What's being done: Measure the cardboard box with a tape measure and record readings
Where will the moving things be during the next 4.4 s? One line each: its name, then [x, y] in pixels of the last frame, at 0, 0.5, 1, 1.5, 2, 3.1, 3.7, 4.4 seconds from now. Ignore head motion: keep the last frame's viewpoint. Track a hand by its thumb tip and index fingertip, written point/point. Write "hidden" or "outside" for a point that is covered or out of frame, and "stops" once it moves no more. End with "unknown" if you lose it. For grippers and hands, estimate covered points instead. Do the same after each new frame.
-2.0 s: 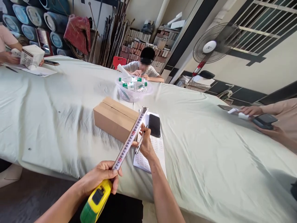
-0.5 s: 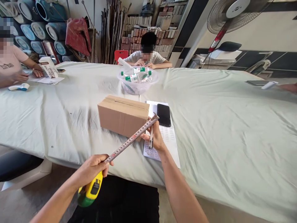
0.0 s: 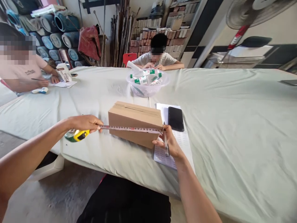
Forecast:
yellow and green tape measure: [78, 134] [83, 119] [96, 150] [127, 184] [123, 187] [158, 169] [156, 168] [156, 168]
brown cardboard box: [135, 125] [135, 125] [138, 122] [147, 113] [143, 112] [130, 114] stops
clear pen with black tip: [166, 141] [165, 143] [167, 140] [178, 140] [170, 139] [209, 164] stops
left hand: [100, 131]/[101, 134] [101, 119]/[102, 122] [116, 137]/[116, 140] [139, 157]/[139, 161] [137, 162]/[137, 165] [175, 154]/[175, 153] [175, 154]/[176, 153] [175, 155]/[173, 153]
right hand: [153, 140]/[160, 131] [152, 141]/[158, 131] [156, 137]/[164, 132] [168, 131]/[170, 130] [159, 134]/[167, 130] [189, 150]/[186, 153] stops

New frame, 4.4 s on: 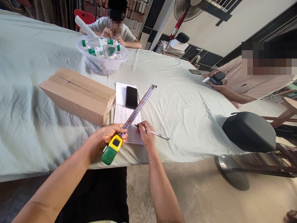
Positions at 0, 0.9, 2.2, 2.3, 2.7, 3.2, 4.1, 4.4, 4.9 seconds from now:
yellow and green tape measure: [112, 149] [113, 150] [112, 149] [113, 150] [113, 150] [113, 150] [95, 168] outside outside
clear pen with black tip: [152, 132] [153, 132] [153, 133] [153, 133] [153, 133] [157, 134] [143, 128] stops
left hand: [128, 132]/[127, 131] [129, 132]/[127, 132] [129, 133]/[128, 131] [129, 133]/[127, 131] [128, 132]/[127, 131] [128, 133]/[130, 131] [113, 142]/[113, 144] [79, 180]/[82, 178] [77, 191]/[82, 187]
right hand: [140, 124]/[139, 129] [141, 125]/[139, 129] [143, 126]/[141, 129] [143, 125]/[141, 129] [142, 125]/[140, 129] [147, 124]/[144, 126] [143, 122]/[142, 118] [142, 123]/[141, 117] [113, 142]/[109, 133]

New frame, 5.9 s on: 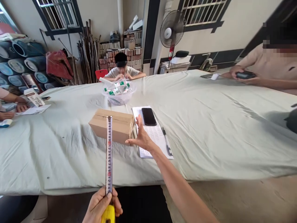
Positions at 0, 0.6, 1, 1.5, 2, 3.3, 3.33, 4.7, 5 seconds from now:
yellow and green tape measure: [109, 214] [107, 209] [107, 217] [65, 173] [61, 146] [99, 193] [103, 196] [132, 182] [139, 162]
brown cardboard box: [112, 126] [109, 132] [110, 131] [112, 133] [117, 134] [116, 128] [116, 127] [108, 125] [108, 125]
left hand: [113, 190]/[116, 195] [114, 183]/[117, 190] [114, 184]/[117, 192] [88, 153]/[83, 162] [80, 137]/[82, 142] [111, 162]/[111, 166] [113, 164]/[114, 168] [137, 155]/[138, 155] [147, 144]/[148, 142]
right hand: [126, 142]/[139, 115] [127, 145]/[135, 124] [127, 145]/[135, 123] [132, 140]/[134, 120] [132, 140]/[134, 121] [135, 135]/[139, 118] [135, 134]/[139, 118] [149, 125]/[147, 121] [166, 125]/[165, 124]

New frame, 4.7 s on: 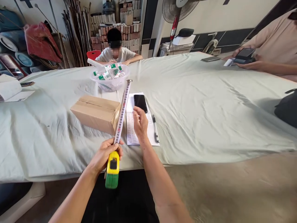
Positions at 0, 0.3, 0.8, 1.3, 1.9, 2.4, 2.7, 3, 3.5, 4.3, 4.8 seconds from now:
yellow and green tape measure: [113, 170] [124, 150] [117, 149] stops
clear pen with black tip: [155, 129] [155, 129] [155, 129] [164, 128] [162, 133] [163, 131] stops
left hand: [120, 144]/[122, 144] [133, 132]/[134, 130] [130, 135]/[134, 130] [129, 135]/[132, 131] stops
right hand: [135, 113]/[134, 108] [155, 112]/[153, 111] [155, 116]/[158, 115] [163, 121]/[161, 117] [149, 128]/[150, 126] [149, 129]/[149, 131] [149, 129]/[149, 131] [149, 130]/[149, 132] [150, 130]/[149, 132] stops

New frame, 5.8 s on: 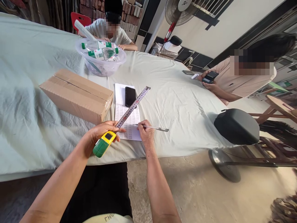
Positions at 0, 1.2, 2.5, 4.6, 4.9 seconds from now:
yellow and green tape measure: [104, 144] [103, 150] outside hidden outside
brown cardboard box: [77, 97] [77, 97] [73, 103] [84, 132] [84, 129]
clear pen with black tip: [152, 128] [142, 128] [137, 122] stops
left hand: [122, 129]/[124, 127] [118, 134]/[120, 133] [60, 187]/[67, 182] unknown
right hand: [140, 125]/[139, 128] [148, 117]/[144, 116] [93, 131]/[114, 103] [107, 145]/[110, 115] [107, 143]/[112, 113]

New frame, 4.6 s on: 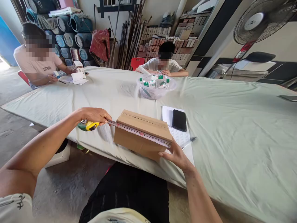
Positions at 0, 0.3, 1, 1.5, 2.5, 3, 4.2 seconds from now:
yellow and green tape measure: hidden [89, 131] [117, 175] [118, 175] [167, 175] [159, 171] [158, 171]
brown cardboard box: [142, 135] [144, 133] [152, 117] [150, 111] [144, 111] stops
clear pen with black tip: [188, 143] [188, 143] [188, 143] [188, 143] [194, 153] [212, 158] [207, 160]
right hand: [159, 150]/[163, 128] [160, 148]/[166, 127] [169, 132]/[174, 120] [156, 127]/[175, 114] [204, 154]/[200, 152] [196, 149]/[197, 151] [194, 153]/[193, 156]

